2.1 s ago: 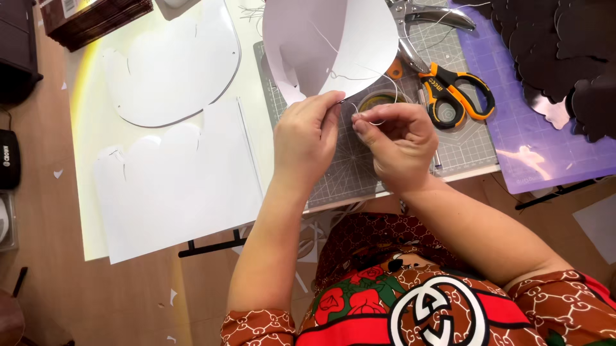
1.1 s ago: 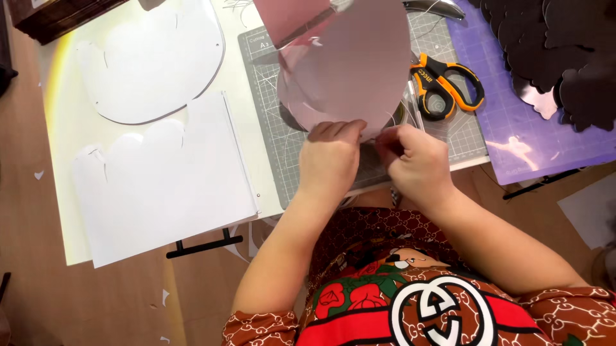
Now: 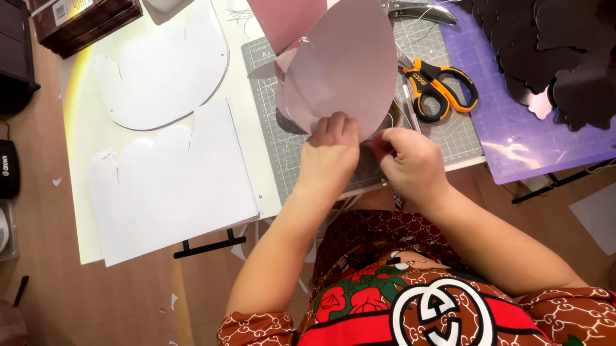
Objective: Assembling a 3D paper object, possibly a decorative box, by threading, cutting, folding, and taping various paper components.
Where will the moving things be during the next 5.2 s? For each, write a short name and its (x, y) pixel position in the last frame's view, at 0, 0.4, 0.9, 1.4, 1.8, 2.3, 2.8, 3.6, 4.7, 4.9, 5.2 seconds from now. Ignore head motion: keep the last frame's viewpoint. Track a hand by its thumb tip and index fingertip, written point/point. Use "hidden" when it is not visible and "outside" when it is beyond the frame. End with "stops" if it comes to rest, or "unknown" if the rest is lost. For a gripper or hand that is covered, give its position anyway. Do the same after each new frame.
thin white elastic string: (370, 142) (371, 142) (372, 142) (366, 104) (366, 101) (370, 101) (380, 102) (343, 79) (346, 91) (346, 88) (349, 84)
left hand: (340, 128)/(346, 132) (345, 138)/(347, 141) (345, 131)/(347, 135) (340, 134)/(346, 126) (346, 142)/(348, 139) (346, 133)/(347, 136) (344, 131)/(344, 129) (353, 136)/(352, 135) (357, 140)/(354, 143) stops
right hand: (378, 144)/(376, 141) (372, 142)/(372, 146) (370, 143)/(372, 139) (373, 136)/(374, 127) (368, 146)/(370, 134) (392, 125)/(397, 116) (378, 127)/(387, 127) (377, 136)/(369, 130) (376, 135)/(384, 127) (380, 144)/(375, 138) (378, 146)/(374, 139)

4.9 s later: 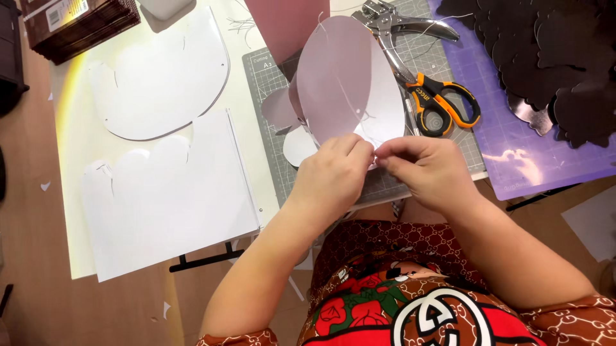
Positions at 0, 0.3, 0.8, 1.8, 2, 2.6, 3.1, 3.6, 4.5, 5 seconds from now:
thin white elastic string: (350, 104) (354, 100) (350, 115) (324, 117) (332, 116) (331, 114) (331, 117) (331, 118) (334, 111) (324, 123)
left hand: (361, 155)/(359, 161) (363, 154)/(362, 158) (373, 154)/(373, 155) (366, 161)/(367, 162) (367, 163)/(368, 161) (368, 161)/(366, 164) (367, 162)/(364, 161) (366, 163)/(363, 163) (368, 160)/(371, 159) (361, 157)/(361, 161)

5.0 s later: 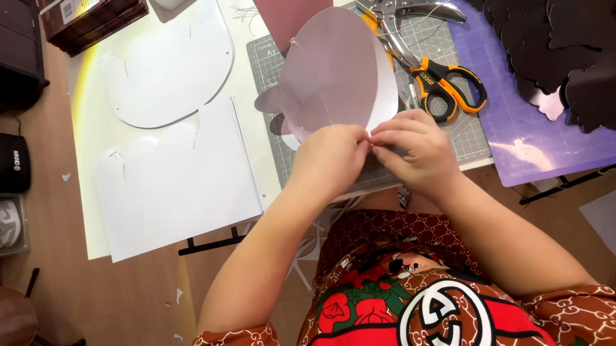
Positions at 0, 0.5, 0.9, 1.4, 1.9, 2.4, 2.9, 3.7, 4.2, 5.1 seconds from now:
pink and white paper mask: (333, 75) (327, 70) (326, 67) (323, 65) (324, 70) (327, 68) (324, 67) (326, 65) (325, 69) (325, 73)
thin white elastic string: (325, 110) (316, 105) (310, 88) (313, 73) (319, 76) (331, 76) (338, 73) (342, 76) (337, 76) (349, 75)
left hand: (362, 143)/(362, 148) (357, 130)/(354, 137) (340, 111)/(338, 115) (342, 111)/(340, 122) (353, 141)/(345, 142) (340, 132)/(335, 139) (350, 135)/(345, 135) (352, 130)/(348, 131) (348, 138)/(342, 138) (326, 146)/(325, 148)
right hand: (374, 144)/(373, 142) (373, 136)/(374, 138) (376, 137)/(375, 144) (365, 146)/(363, 147) (361, 146)/(358, 145) (356, 151)/(360, 151) (356, 128)/(359, 131) (357, 128)/(358, 127) (354, 136)/(356, 139) (370, 142)/(359, 139)

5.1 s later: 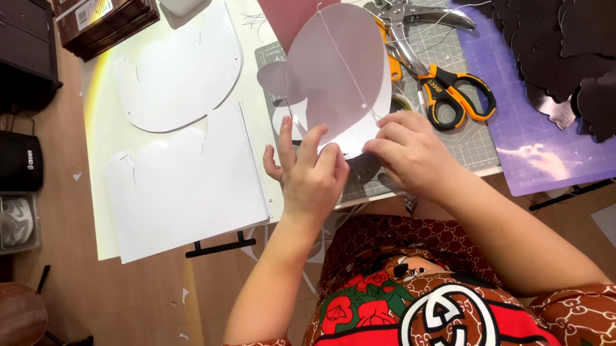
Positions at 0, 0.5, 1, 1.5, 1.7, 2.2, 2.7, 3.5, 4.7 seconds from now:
pink and white paper mask: (333, 81) (334, 84) (331, 85) (325, 81) (323, 81) (326, 84) (332, 93) (330, 98) (334, 119)
thin white elastic string: (356, 83) (364, 94) (349, 97) (354, 81) (381, 85) (378, 105) (356, 103) (349, 115) (349, 115)
orange and black scissors: (442, 85) (442, 85) (442, 85) (442, 85) (442, 85) (442, 85) (442, 85) (444, 86) (473, 126)
left hand: (333, 153)/(332, 155) (318, 151)/(320, 151) (340, 163)/(336, 148) (351, 151)/(346, 150) (337, 150)/(337, 149) (311, 149)/(317, 155) (293, 159)/(305, 161) (324, 169)/(322, 169) (290, 157)/(312, 152)
right hand: (377, 149)/(366, 146) (382, 160)/(385, 163) (376, 159)/(374, 159) (380, 160)/(375, 149) (399, 145)/(395, 142) (398, 174)/(393, 174) (415, 132)/(423, 128) (457, 104)/(464, 78) (478, 166)/(483, 123)

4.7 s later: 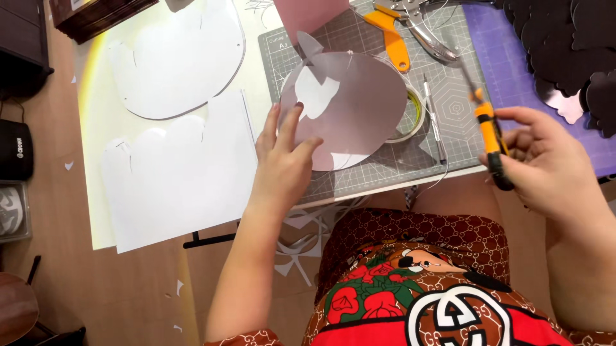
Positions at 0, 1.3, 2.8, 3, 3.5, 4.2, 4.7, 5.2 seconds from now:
pink and white paper mask: (341, 108) (343, 107) (327, 117) (320, 117) (328, 117) (330, 116) (346, 96) (346, 95)
thin white elastic string: (345, 154) (346, 164) (298, 168) (298, 167) (302, 165) (307, 164) (340, 148) (340, 148)
orange and black scissors: (485, 117) (390, 203) (385, 193) (382, 194) (389, 193) (380, 206) (384, 199) (379, 193)
left hand: (295, 147)/(317, 142) (308, 172)/(308, 172) (281, 175)/(297, 164) (291, 166)/(297, 159) (265, 171)/(275, 172) (267, 162)/(285, 163) (273, 148)/(289, 152) (274, 148)/(289, 151)
right hand: (486, 159)/(493, 115) (406, 226)/(387, 196) (411, 216)/(393, 181) (408, 217)/(388, 181) (412, 216)/(395, 180) (398, 239)/(376, 198) (400, 222)/(374, 196) (398, 216)/(371, 189)

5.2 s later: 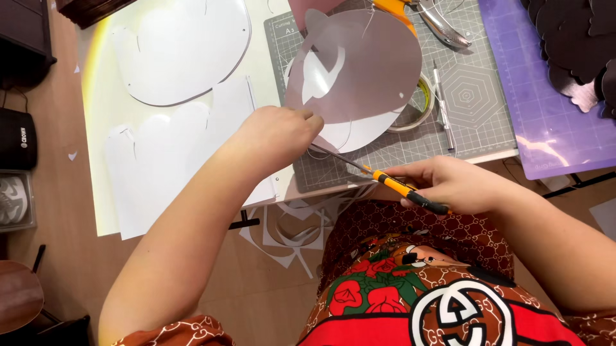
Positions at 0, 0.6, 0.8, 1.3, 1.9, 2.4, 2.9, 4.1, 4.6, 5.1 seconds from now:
pink and white paper mask: (353, 81) (351, 84) (353, 81) (363, 79) (367, 80) (348, 90) (352, 90) stops
thin white elastic string: (346, 135) (347, 136) (346, 138) (354, 118) (365, 70) (375, 26) (380, 26) (380, 38) (378, 40) (375, 35)
orange and black scissors: (385, 180) (393, 180) (427, 176) (456, 140) (455, 40) (418, 2) (433, 6) (470, 117) (471, 103) (491, 97)
left hand: (279, 134)/(295, 137) (275, 132)/(293, 134) (257, 148)/(278, 147) (355, 45)/(358, 8) (356, 28)/(360, 9) (364, 39)/outside (373, 36)/outside (370, 53)/(334, 2) (370, 54)/(341, 4) (366, 58)/(342, 10)
right hand: (404, 203)/(377, 177) (413, 207)/(387, 175) (448, 211)/(415, 176) (489, 169)/(431, 143) (429, 84)/(449, 15) (388, 28)/outside (397, 34)/outside (483, 153)/(442, 132) (480, 138)/(449, 128) (498, 138)/(459, 102)

